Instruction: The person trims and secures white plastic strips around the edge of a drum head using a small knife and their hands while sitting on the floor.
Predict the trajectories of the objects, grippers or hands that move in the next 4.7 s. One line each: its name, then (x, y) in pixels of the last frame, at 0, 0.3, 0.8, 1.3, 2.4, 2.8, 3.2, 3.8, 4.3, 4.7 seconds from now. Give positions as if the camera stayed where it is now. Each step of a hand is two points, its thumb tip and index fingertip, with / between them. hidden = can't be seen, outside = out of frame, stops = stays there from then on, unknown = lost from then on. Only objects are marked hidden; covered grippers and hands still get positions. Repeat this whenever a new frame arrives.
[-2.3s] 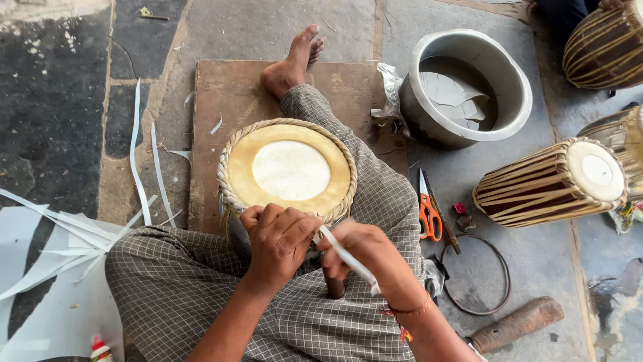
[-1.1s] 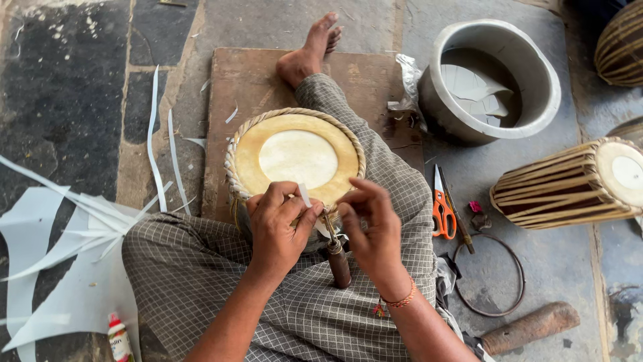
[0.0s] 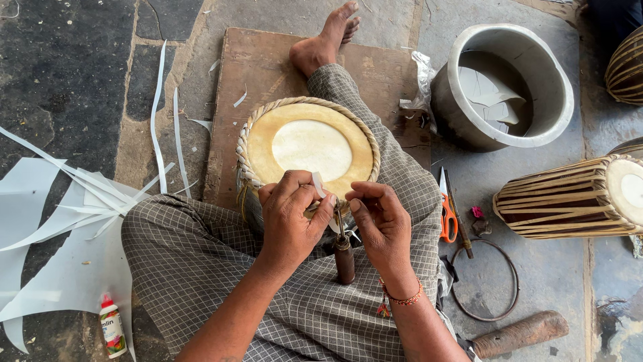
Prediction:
drum with braided rim and cream head: (308, 153) (307, 151) (306, 154) (299, 147) (300, 157) (300, 157) (303, 157) (321, 177) stops
awl with dark wooden handle: (344, 256) (344, 256) (342, 252) (365, 292) (362, 322) (362, 322) (347, 328) (414, 205) (380, 145) (365, 144)
white plastic strip: (320, 187) (324, 189) (324, 189) (327, 206) (349, 214) (337, 216) (343, 232) stops
left hand: (334, 200)/(323, 199) (339, 202)/(326, 202) (338, 203)/(332, 198) (327, 194)/(321, 186) (331, 207)/(326, 197) (326, 206)/(334, 201) (330, 215)/(320, 203) (325, 245)/(319, 230) (320, 238)/(317, 227) (325, 236)/(314, 224)
right hand: (353, 204)/(354, 188) (343, 203)/(350, 182) (332, 244)/(350, 224) (352, 296)/(351, 272) (358, 223)/(360, 227) (344, 225)/(350, 230) (339, 324)/(347, 310) (432, 186)/(426, 155) (399, 120)/(403, 106) (384, 98)/(383, 98)

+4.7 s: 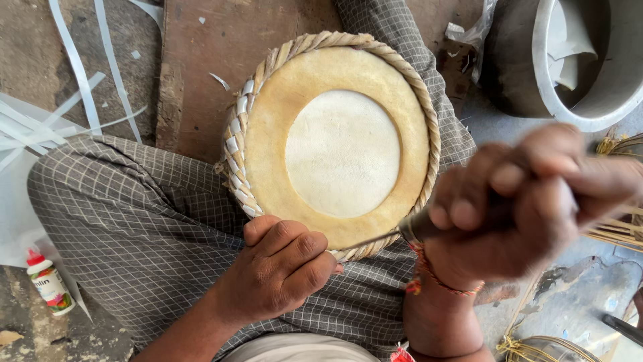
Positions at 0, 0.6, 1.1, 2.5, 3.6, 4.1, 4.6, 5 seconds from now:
drum with braided rim and cream head: (334, 147) (327, 145) (323, 123) (323, 123) (323, 123) (323, 123) (352, 128) (334, 138)
awl with dark wooden handle: (467, 216) (365, 224) (344, 178) (335, 163) (328, 153) (336, 150) (373, 157) (369, 140)
white plastic strip: (364, 267) (364, 267) (337, 266) (319, 269) (307, 242) (317, 245) (336, 245) (332, 256)
left hand: (341, 275)/(331, 266) (345, 278)/(325, 273) (334, 281)/(310, 272) (324, 272)/(333, 263) (305, 240)/(308, 237) (323, 248)/(329, 244) (325, 241)/(328, 231) (327, 247)/(333, 240)
right hand: (571, 175)/(556, 159) (384, 188)/(374, 189) (413, 165)/(368, 131) (346, 306)/(344, 297) (356, 166)/(357, 157) (359, 136)/(365, 136) (409, 158)/(408, 125) (461, 151)/(445, 32)

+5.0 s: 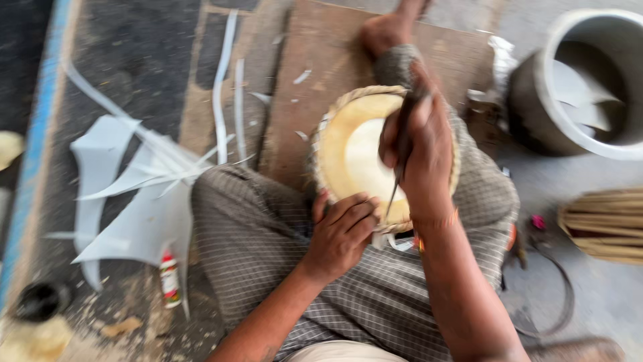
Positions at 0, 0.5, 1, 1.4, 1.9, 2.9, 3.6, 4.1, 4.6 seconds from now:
drum with braided rim and cream head: (382, 159) (385, 156) (394, 157) (392, 156) (388, 155) (391, 154) (388, 161) (388, 162) (396, 162)
awl with dark wooden handle: (404, 149) (441, 168) (437, 171) (427, 171) (485, 174) (425, 153) (409, 174) (421, 170) (421, 170)
white plastic strip: (380, 239) (409, 228) (415, 210) (420, 221) (412, 200) (406, 189) (404, 205) (406, 216) (406, 216)
white plastic strip: (402, 245) (402, 245) (402, 245) (402, 245) (402, 245) (402, 245) (402, 245) (384, 248) (368, 251)
left hand: (376, 226)/(379, 216) (404, 236)/(395, 221) (412, 216)/(397, 206) (403, 212)/(401, 212) (394, 205)/(395, 198) (390, 199)/(390, 197) (380, 205)/(377, 201) (363, 240)/(360, 222) (368, 235)/(365, 221)
right hand: (433, 105)/(425, 65) (457, 135)/(454, 106) (452, 147)/(446, 120) (440, 148)/(435, 123) (521, 139)/(517, 125) (405, 138)/(411, 121) (412, 151)/(412, 144) (400, 248)/(409, 248) (371, 273)/(379, 272)

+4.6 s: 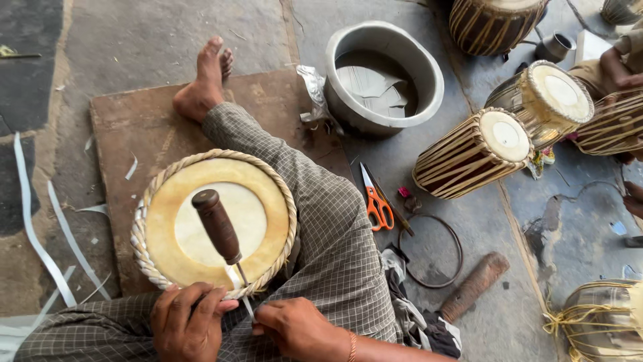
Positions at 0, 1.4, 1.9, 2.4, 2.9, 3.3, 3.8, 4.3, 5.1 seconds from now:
drum with braided rim and cream head: (215, 223) (218, 222) (218, 222) (218, 222) (218, 222) (218, 222) (218, 222) (213, 238) (217, 236)
awl with dark wooden handle: (220, 231) (220, 231) (220, 231) (220, 231) (220, 231) (223, 225) (224, 222) (285, 348) outside
white plastic strip: (249, 310) (253, 315) (253, 310) (253, 311) (254, 308) (255, 305) (253, 308) (249, 310) (268, 274)
left hand: (234, 300)/(221, 289) (260, 314)/(263, 307) (249, 300)/(253, 298) (249, 301)/(252, 298) (251, 303)/(254, 295) (253, 297)/(251, 292) (260, 295)/(268, 281) (256, 302)/(243, 295) (265, 308)/(249, 298)
right hand: (258, 332)/(264, 325) (267, 313)/(262, 303) (277, 294)/(274, 283) (276, 293)/(274, 282) (262, 260)/(263, 253) (192, 206)/(189, 178) (206, 223)/(215, 186) outside/(276, 360) (262, 300)/(261, 280)

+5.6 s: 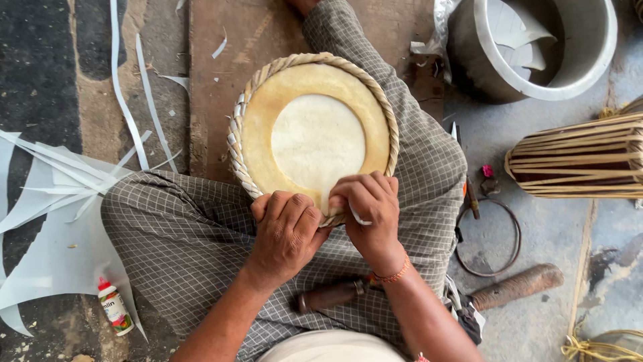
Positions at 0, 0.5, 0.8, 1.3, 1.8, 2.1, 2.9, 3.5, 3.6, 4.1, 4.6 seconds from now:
awl with dark wooden handle: (338, 295) (332, 285) (362, 257) (414, 171) (355, 141) (418, 211) (397, 284) (370, 273) (364, 269) (354, 269) (371, 289)
white plastic strip: (329, 189) (329, 189) (329, 189) (329, 189) (329, 189) (329, 189) (329, 189) (329, 189) (329, 189) (329, 189) (356, 230)
white plastic strip: (359, 216) (343, 189) stops
left hand: (333, 230)/(322, 219) (334, 228)/(323, 213) (332, 227)/(327, 209) (334, 228)/(334, 209) (335, 222)/(335, 211) (337, 230)/(331, 219) (336, 231)/(330, 219) (334, 224)/(326, 213) (333, 222)/(326, 213) (328, 195)/(323, 169) (345, 233)/(349, 227)
right hand: (337, 200)/(339, 201) (327, 317)/(319, 278) (363, 281)/(346, 235) (430, 163)/(461, 129) (344, 122)/(361, 90) (417, 227)/(397, 208) (385, 298)/(386, 260) (372, 283)/(365, 247) (367, 278)/(355, 240) (350, 283)/(351, 242) (392, 210)/(363, 234)

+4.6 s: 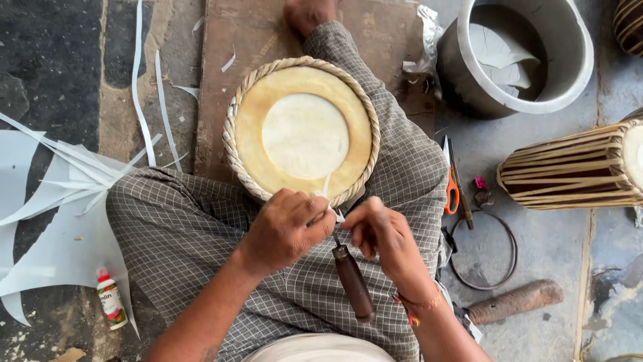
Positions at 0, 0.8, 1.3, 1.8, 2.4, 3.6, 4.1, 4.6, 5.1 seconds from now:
awl with dark wooden handle: (351, 279) (351, 279) (342, 270) (340, 271) (342, 272) (343, 272) (349, 277) (363, 310) (363, 310)
white plastic strip: (335, 214) (327, 205) (316, 190) (312, 193) (312, 194) (316, 194) (322, 193) (326, 220) (337, 219)
left hand: (328, 222)/(331, 217) (332, 208)/(325, 213) (312, 193)/(301, 188) (311, 191)/(300, 189) (310, 191)/(301, 192) (314, 191)/(305, 192) (324, 204)/(319, 196) (304, 216)/(310, 199) (306, 218)/(312, 196)
right hand: (373, 204)/(347, 228) (344, 230)/(348, 231) (327, 273)/(329, 244) (325, 274)/(327, 244) (328, 273)/(329, 245) (331, 273)/(331, 247) (339, 269)/(329, 250) (342, 247)/(341, 246) (348, 233)/(345, 239)

